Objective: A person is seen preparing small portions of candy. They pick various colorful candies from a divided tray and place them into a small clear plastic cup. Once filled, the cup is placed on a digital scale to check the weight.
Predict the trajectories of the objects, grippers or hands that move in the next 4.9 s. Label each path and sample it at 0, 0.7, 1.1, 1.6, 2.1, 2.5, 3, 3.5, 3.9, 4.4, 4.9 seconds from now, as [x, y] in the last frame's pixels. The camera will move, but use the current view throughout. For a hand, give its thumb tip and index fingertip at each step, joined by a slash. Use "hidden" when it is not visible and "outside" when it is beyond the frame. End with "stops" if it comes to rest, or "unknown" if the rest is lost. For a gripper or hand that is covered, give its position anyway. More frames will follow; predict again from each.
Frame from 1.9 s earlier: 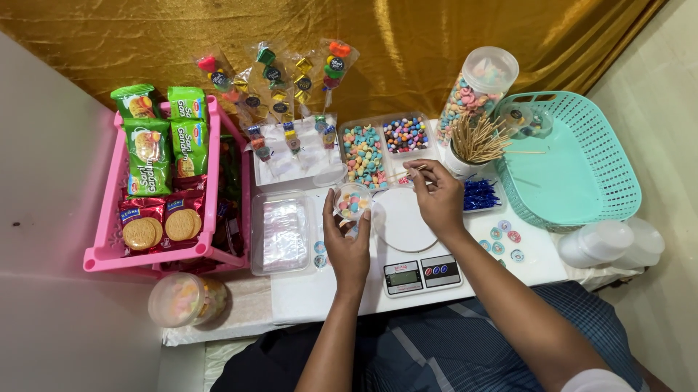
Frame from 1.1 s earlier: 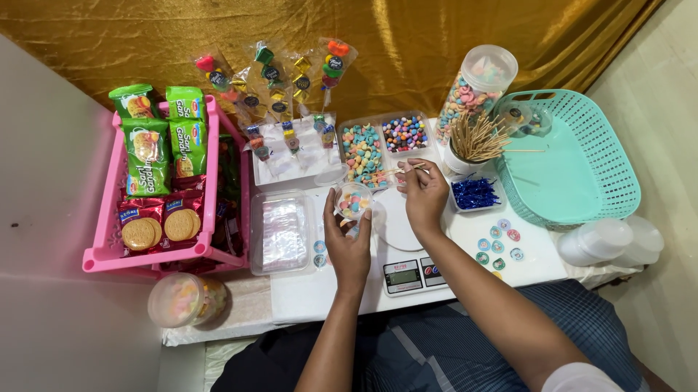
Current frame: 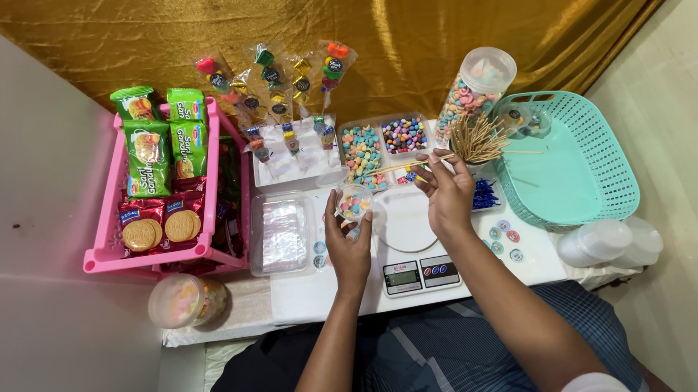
pair of wooden skewers: [408, 164] [418, 154] [405, 154] [412, 155] [391, 171] [413, 140] [385, 138] [378, 146] [399, 147] [407, 167] [409, 152]
right hand: [431, 157]/[435, 154] [428, 151]/[429, 146] [414, 150]/[413, 146] [424, 150]/[425, 146] [401, 158]/[403, 152] [423, 134]/[425, 130] [391, 133]/[391, 130] [382, 139]/[379, 138] [416, 141]/[418, 138] [409, 163]/[408, 148] [413, 146]/[413, 143]

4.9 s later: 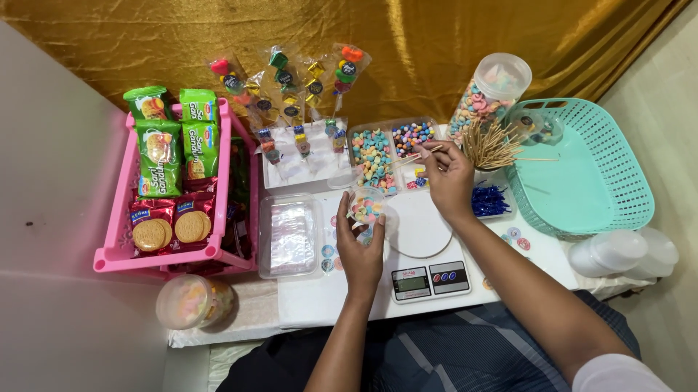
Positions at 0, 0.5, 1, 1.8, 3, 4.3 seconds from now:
pair of wooden skewers: [420, 156] [412, 160] [408, 161] [415, 169] [414, 173] [415, 164]
right hand: [424, 150]/[423, 147] [414, 156]/[411, 155] [408, 159]/[405, 156] [433, 157]/[434, 153] [417, 170]/[414, 168] [418, 161]/[417, 159]

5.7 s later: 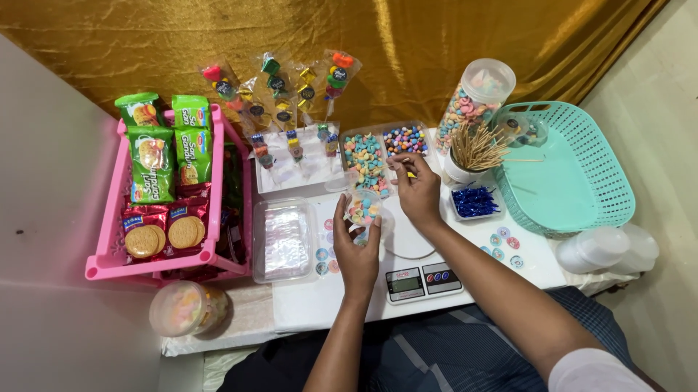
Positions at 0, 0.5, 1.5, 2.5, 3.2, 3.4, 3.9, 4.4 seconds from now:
pair of wooden skewers: [396, 166] [398, 164] [408, 162] [417, 160] [404, 176] [407, 175] [408, 184] [422, 163]
right hand: [396, 162]/[392, 161] [398, 162]/[397, 159] [417, 161]/[418, 154] [420, 159]/[417, 154] [418, 174]/[412, 172] [422, 171]/[419, 170] [426, 173]/[429, 168] [425, 160]/[424, 157]

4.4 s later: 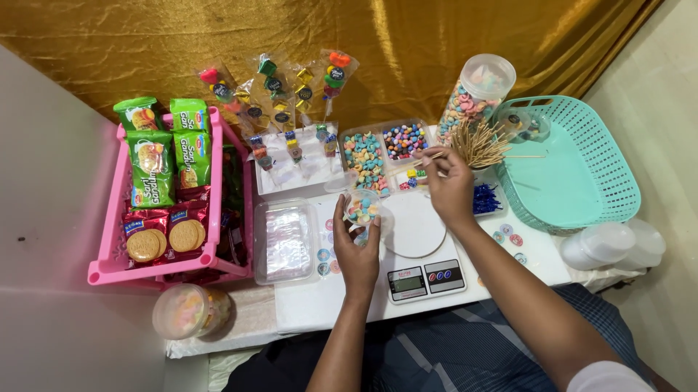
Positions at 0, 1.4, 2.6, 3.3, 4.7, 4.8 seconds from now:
pair of wooden skewers: [421, 161] [415, 173] [394, 193] [405, 162] [428, 153] [424, 155]
right hand: [424, 159]/[423, 155] [435, 163]/[437, 158] [407, 185]/[406, 180] [410, 157]/[408, 153] [441, 148]/[443, 143] [431, 150]/[431, 146]

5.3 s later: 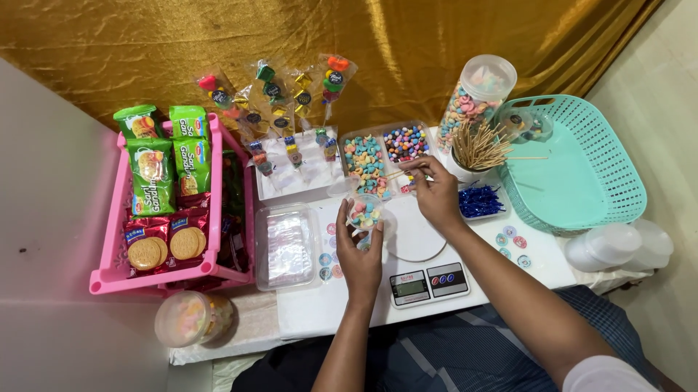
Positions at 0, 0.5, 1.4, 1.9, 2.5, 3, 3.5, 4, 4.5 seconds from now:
pair of wooden skewers: [406, 171] [425, 162] [421, 157] [407, 165] [415, 173] [425, 156] [396, 174] [394, 174] [402, 172]
right hand: [413, 168]/[405, 168] [437, 158]/[440, 153] [425, 154]/[425, 149] [409, 162]/[407, 159] [431, 161]/[432, 156] [437, 151]/[436, 145] [403, 166]/[399, 164] [402, 169]/[398, 165] [429, 168]/[432, 163]

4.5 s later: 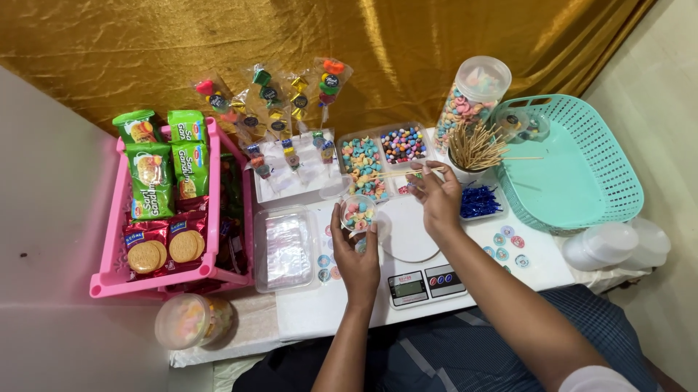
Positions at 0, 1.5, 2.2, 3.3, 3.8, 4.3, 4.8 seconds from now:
small clear plastic candy cup: [358, 213] [343, 216] [351, 215] stops
pair of wooden skewers: [399, 173] [395, 169] [396, 184] [397, 160] [408, 158] [398, 174] [415, 152]
left hand: [372, 225]/[334, 206] [358, 227]/[318, 208] [365, 227]/[326, 208] [363, 226]/[323, 207] [363, 226]/[324, 208] [366, 226]/[326, 208] [367, 226]/[329, 208]
right hand: [426, 169]/[428, 164] [396, 167]/[393, 164] [398, 176]/[396, 166] [400, 158]/[393, 157] [416, 153]/[414, 151] [409, 163]/[411, 156] [422, 146]/[422, 140]

